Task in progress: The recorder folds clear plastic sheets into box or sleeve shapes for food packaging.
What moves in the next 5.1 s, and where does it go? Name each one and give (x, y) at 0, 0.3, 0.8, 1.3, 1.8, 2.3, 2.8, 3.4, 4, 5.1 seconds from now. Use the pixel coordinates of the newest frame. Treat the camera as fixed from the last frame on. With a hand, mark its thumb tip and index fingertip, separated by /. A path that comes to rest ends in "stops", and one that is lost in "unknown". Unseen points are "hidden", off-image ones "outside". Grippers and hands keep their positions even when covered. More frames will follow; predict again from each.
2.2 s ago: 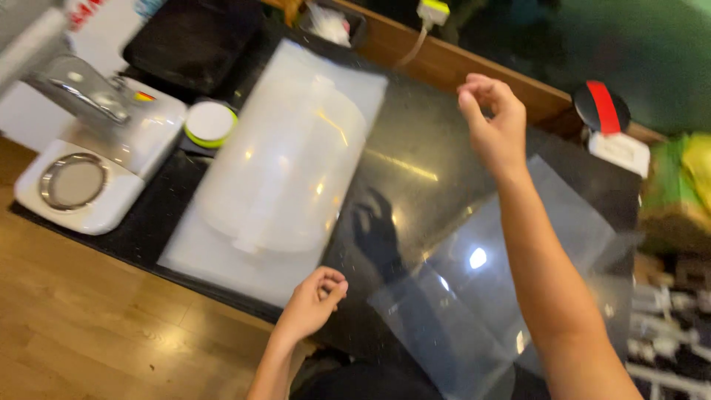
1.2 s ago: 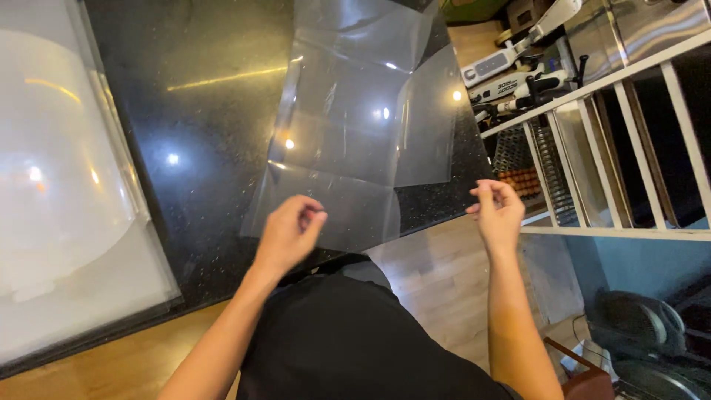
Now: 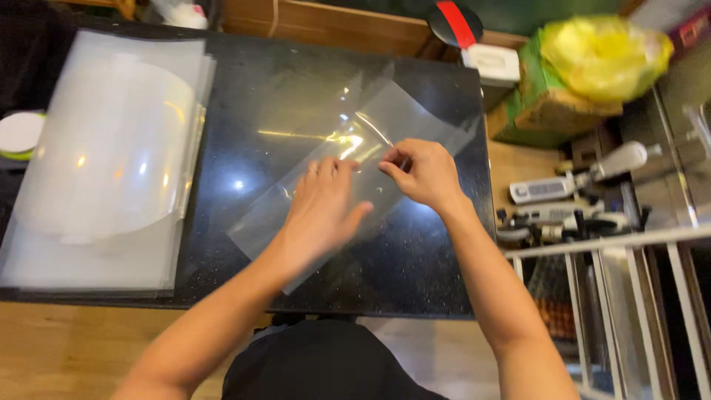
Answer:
clear creased plastic box sheet: (350, 178) (319, 162) (366, 155) (368, 183) (368, 185) (377, 184) (397, 178) (409, 193) (425, 183) (430, 150)
left hand: (367, 206)/(352, 163) (354, 176)/(328, 141) (349, 105)/(344, 111) (334, 112)/(340, 109) (328, 117)/(321, 91) (333, 137)/(330, 132) (340, 126)/(312, 119) (352, 126)/(351, 132) (407, 120)/(402, 112) (405, 65)/(398, 49)
right hand: (383, 167)/(389, 163) (366, 139)/(372, 139) (353, 110)/(358, 112) (346, 106)/(351, 112) (346, 97)/(348, 104) (376, 54)/(379, 64) (411, 40)/(419, 36) (399, 118)/(425, 46) (409, 121)/(408, 95) (419, 66)/(437, 58)

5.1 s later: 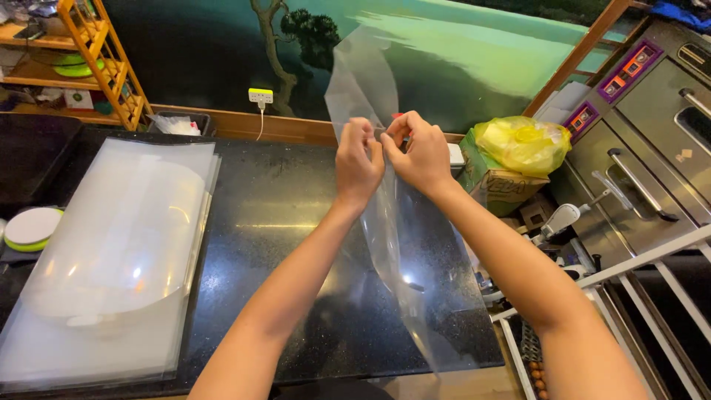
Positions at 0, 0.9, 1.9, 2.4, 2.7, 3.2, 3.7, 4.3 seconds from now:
clear creased plastic box sheet: (400, 200) (399, 204) (394, 214) (398, 210) (392, 209) (386, 228) (400, 226) (425, 163)
thin translucent protective film: hidden hidden hidden hidden (378, 214) (369, 223) (374, 220) (338, 168)
left hand: (372, 141)/(366, 131) (377, 153)/(371, 115) (366, 121)/(377, 129) (371, 125)/(373, 130) (349, 111)/(349, 115) (370, 112)/(350, 106) (336, 108)/(339, 103) (272, 143)/(282, 153)
right hand: (383, 138)/(394, 133) (382, 135)/(397, 141) (390, 145)/(399, 139) (381, 139)/(394, 130) (380, 144)/(380, 114) (391, 144)/(391, 123) (402, 140)/(407, 127) (469, 90)/(473, 101)

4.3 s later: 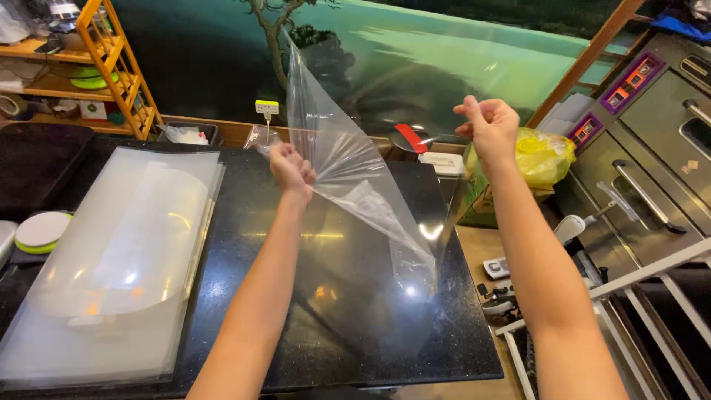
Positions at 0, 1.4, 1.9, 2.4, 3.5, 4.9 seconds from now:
clear creased plastic box sheet: (428, 167) (417, 164) (415, 124) (364, 132) (371, 191) (342, 180)
thin translucent protective film: (344, 172) (356, 187) (334, 133) (316, 153) (287, 176) (310, 167)
left hand: (282, 148)/(291, 157) (336, 151)/(336, 172) (310, 118)/(322, 118) (321, 125)/(331, 130) (263, 183)/(270, 171) (325, 157)/(321, 139)
right hand: (470, 98)/(473, 108) (526, 127)/(528, 123) (491, 159)/(492, 172) (423, 117)/(439, 119) (503, 132)/(504, 141) (346, 159)/(344, 140)

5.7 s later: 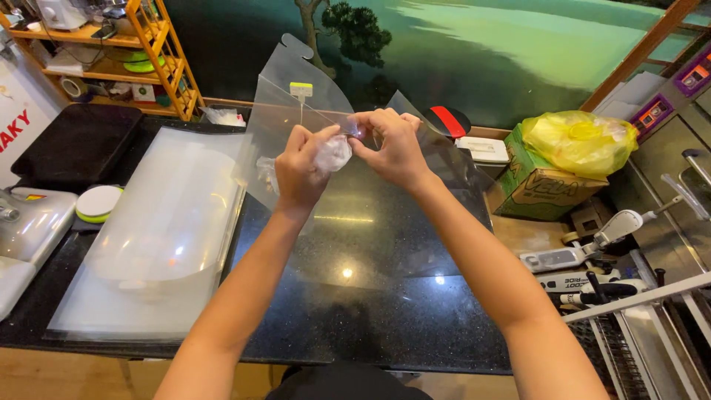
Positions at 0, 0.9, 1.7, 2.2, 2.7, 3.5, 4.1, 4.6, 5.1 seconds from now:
clear creased plastic box sheet: (355, 172) (367, 185) (374, 190) (376, 196) (377, 194) (402, 154) (422, 171) (395, 184) (376, 212)
thin translucent protective film: (322, 156) (270, 132) (279, 108) (281, 95) (273, 143) (271, 188) (286, 255) (247, 295) (261, 330)
left hand: (338, 146)/(333, 125) (273, 110)/(265, 101) (296, 94)/(288, 79) (290, 92)/(289, 81) (291, 95)/(276, 123) (233, 205)/(229, 200) (262, 255)/(264, 236) (272, 309)/(259, 290) (274, 320)/(257, 325)
right hand: (350, 143)/(351, 125) (352, 150)/(352, 138) (340, 141)/(365, 154) (343, 133)/(363, 144) (356, 119)/(373, 131) (475, 48)/(483, 60) (492, 51)/(500, 65) (359, 147)/(376, 149) (318, 217)/(333, 210)

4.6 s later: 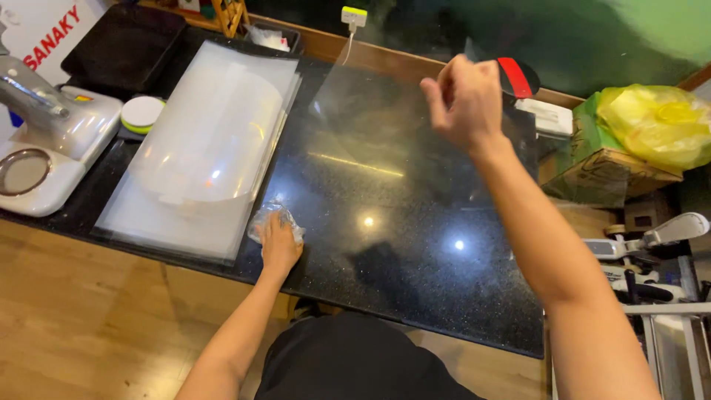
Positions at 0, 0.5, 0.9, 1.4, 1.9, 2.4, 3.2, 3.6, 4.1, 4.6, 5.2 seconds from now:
clear creased plastic box sheet: (455, 133) (426, 162) (433, 160) (420, 150) (408, 155) (405, 162) (430, 154) (488, 175) (472, 189) (432, 145) (453, 161)
thin translucent protective film: (274, 223) (283, 258) (256, 203) (211, 113) outside (281, 45) stops
left hand: (299, 241)/(288, 221) (300, 251)/(283, 253) (281, 258)/(277, 241) (176, 184)/(210, 207) outside (310, 64)/(312, 57) (323, 169)/(327, 177) (379, 190)/(393, 206) (423, 164)/(424, 162) (413, 167)/(405, 160) (447, 183)/(439, 177)
right hand: (424, 83)/(443, 88) (362, 156)/(380, 152) (359, 163)/(376, 159) (360, 162)/(375, 160) (367, 180)/(382, 174) (365, 187)/(380, 181) (370, 178)/(389, 164) (435, 199)/(441, 198) (460, 240)/(479, 241) (489, 192)/(506, 190) (585, 256)/(572, 213)

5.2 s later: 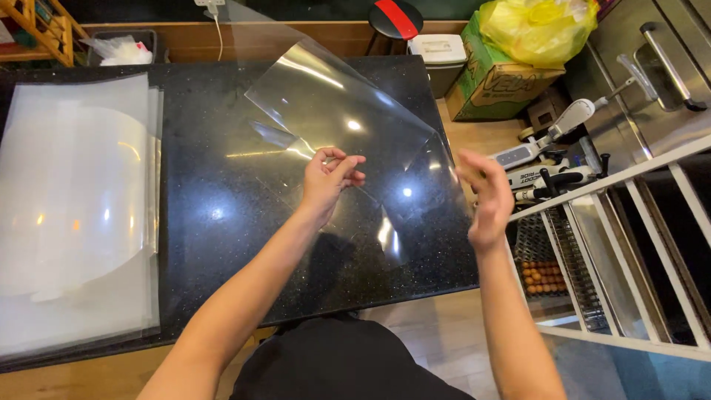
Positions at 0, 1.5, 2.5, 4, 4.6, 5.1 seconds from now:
clear creased plastic box sheet: (350, 133) (340, 140) (332, 138) (322, 136) (338, 143) (347, 150)
left hand: (351, 158)/(342, 154) (377, 180)/(387, 183) (352, 179)/(362, 190) (345, 181)/(352, 179) (257, 123)/(263, 125) (200, 107)/(215, 114)
right hand: (485, 199)/(466, 157) (383, 195)/(382, 184) (367, 198)/(366, 183) (335, 194)/(335, 184) (300, 166)/(296, 162) (321, 175)/(312, 165)

